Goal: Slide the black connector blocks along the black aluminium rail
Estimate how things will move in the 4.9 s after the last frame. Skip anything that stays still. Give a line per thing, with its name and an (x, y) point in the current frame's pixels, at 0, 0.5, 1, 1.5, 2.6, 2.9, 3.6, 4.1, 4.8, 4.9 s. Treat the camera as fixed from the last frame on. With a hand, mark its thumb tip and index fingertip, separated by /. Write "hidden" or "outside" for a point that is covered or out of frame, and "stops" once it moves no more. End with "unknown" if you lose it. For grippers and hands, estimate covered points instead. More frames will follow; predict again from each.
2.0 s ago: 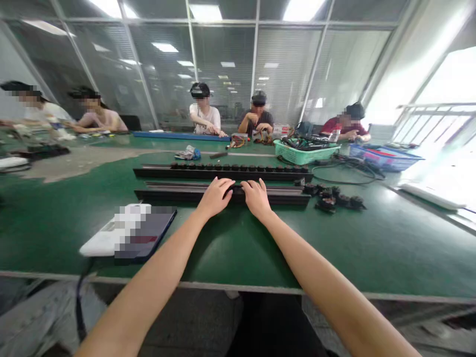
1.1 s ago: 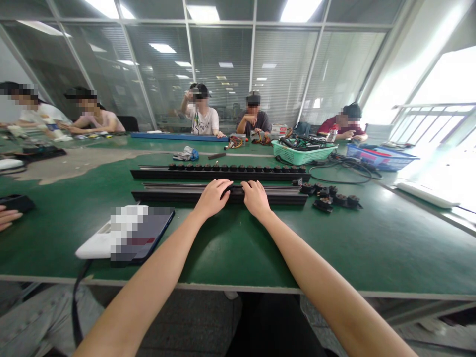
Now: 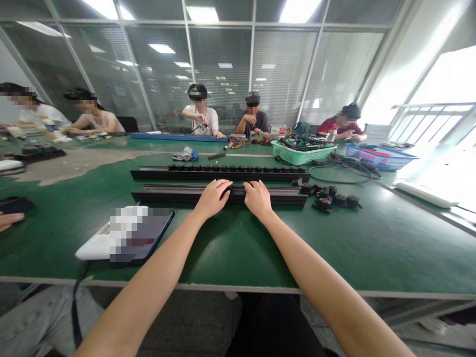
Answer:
black connector block: (249, 187) (251, 187) (252, 188) (253, 188) (256, 188) (257, 188) (260, 188) stops
right hand: (249, 191)/(243, 186) (250, 191)/(245, 186) (248, 188)/(246, 187) (249, 188)/(247, 186) (253, 188)/(251, 187) (254, 188)/(252, 187) (255, 188)/(253, 188) (257, 188)/(261, 185) stops

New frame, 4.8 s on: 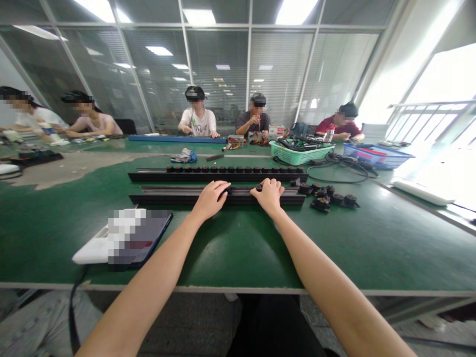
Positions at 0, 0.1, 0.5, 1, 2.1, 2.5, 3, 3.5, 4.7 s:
black connector block: (261, 187) (261, 187) (261, 188) (262, 188) (265, 188) (266, 188) (268, 188) (270, 189) (272, 189)

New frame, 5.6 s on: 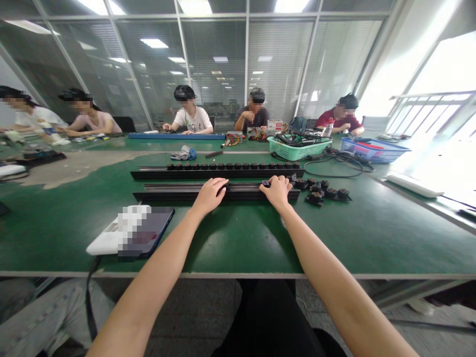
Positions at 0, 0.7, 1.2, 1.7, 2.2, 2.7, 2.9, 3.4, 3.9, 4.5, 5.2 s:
black connector block: (269, 184) (270, 184) (270, 184) (271, 184) (272, 184) (274, 184) (274, 184) (275, 183) (276, 184) (279, 184) (281, 183)
right hand: (262, 185)/(269, 184) (264, 185)/(272, 183) (264, 184)/(270, 183) (266, 184)/(271, 184) (266, 184)/(272, 183) (269, 185)/(275, 183) (270, 185)/(276, 183) (271, 184)/(276, 182) (271, 184)/(279, 184) (276, 184)/(281, 184) (275, 185)/(279, 183)

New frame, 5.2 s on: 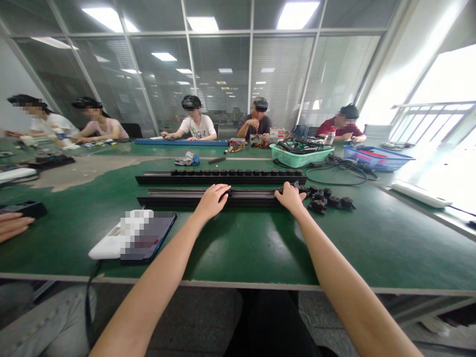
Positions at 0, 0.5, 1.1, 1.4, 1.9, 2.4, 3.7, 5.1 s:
black connector block: (283, 190) (284, 191) (287, 191) (288, 191) (289, 191) (289, 191) (302, 190) (310, 192)
right hand: (278, 191)/(282, 190) (279, 192)/(284, 192) (282, 192)/(287, 191) (283, 191)/(288, 190) (283, 191)/(289, 190) (284, 191)/(289, 190) (297, 191)/(304, 190) (306, 193)/(314, 191)

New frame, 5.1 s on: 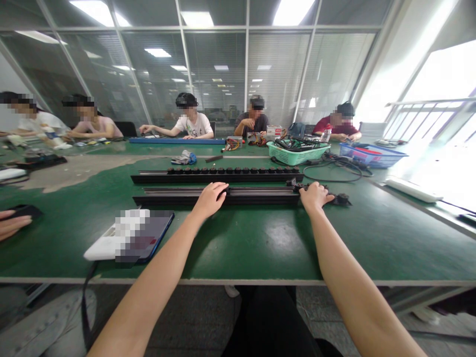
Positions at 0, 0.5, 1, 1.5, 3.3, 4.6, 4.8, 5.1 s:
bunch of black connector blocks: (331, 199) (332, 199) (335, 199) (340, 202) (348, 201) stops
left hand: (225, 192)/(231, 186) (225, 193)/(231, 186) (225, 192)/(230, 186) (225, 193)/(229, 186) (219, 191)/(229, 186) (215, 191)/(221, 189) stops
right hand: (304, 190)/(311, 188) (312, 194)/(315, 192) (317, 194)/(323, 190) (326, 195)/(336, 190) unknown

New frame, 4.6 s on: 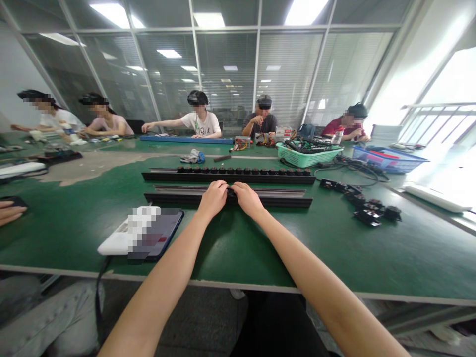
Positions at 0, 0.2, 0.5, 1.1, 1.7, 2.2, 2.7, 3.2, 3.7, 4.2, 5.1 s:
black connector block: (231, 192) (230, 193) (230, 192) (233, 192) (236, 192) stops
left hand: (226, 190)/(231, 188) (225, 190)/(231, 189) (225, 190)/(231, 188) (229, 191)/(235, 185) (227, 193)/(239, 183) (234, 194)/(242, 185) (234, 195)/(242, 185) (234, 194)/(242, 187) (235, 194)/(243, 187) (232, 192)/(241, 185) (232, 192)/(238, 185)
right hand: (237, 192)/(227, 191) (237, 192)/(226, 190) (238, 191)/(228, 190) (240, 192)/(230, 189) (242, 192)/(233, 189) (248, 193)/(237, 190) (246, 193)/(238, 191) (247, 191)/(238, 190) (249, 192)/(239, 190) (248, 190)/(245, 183) (252, 189)/(248, 185)

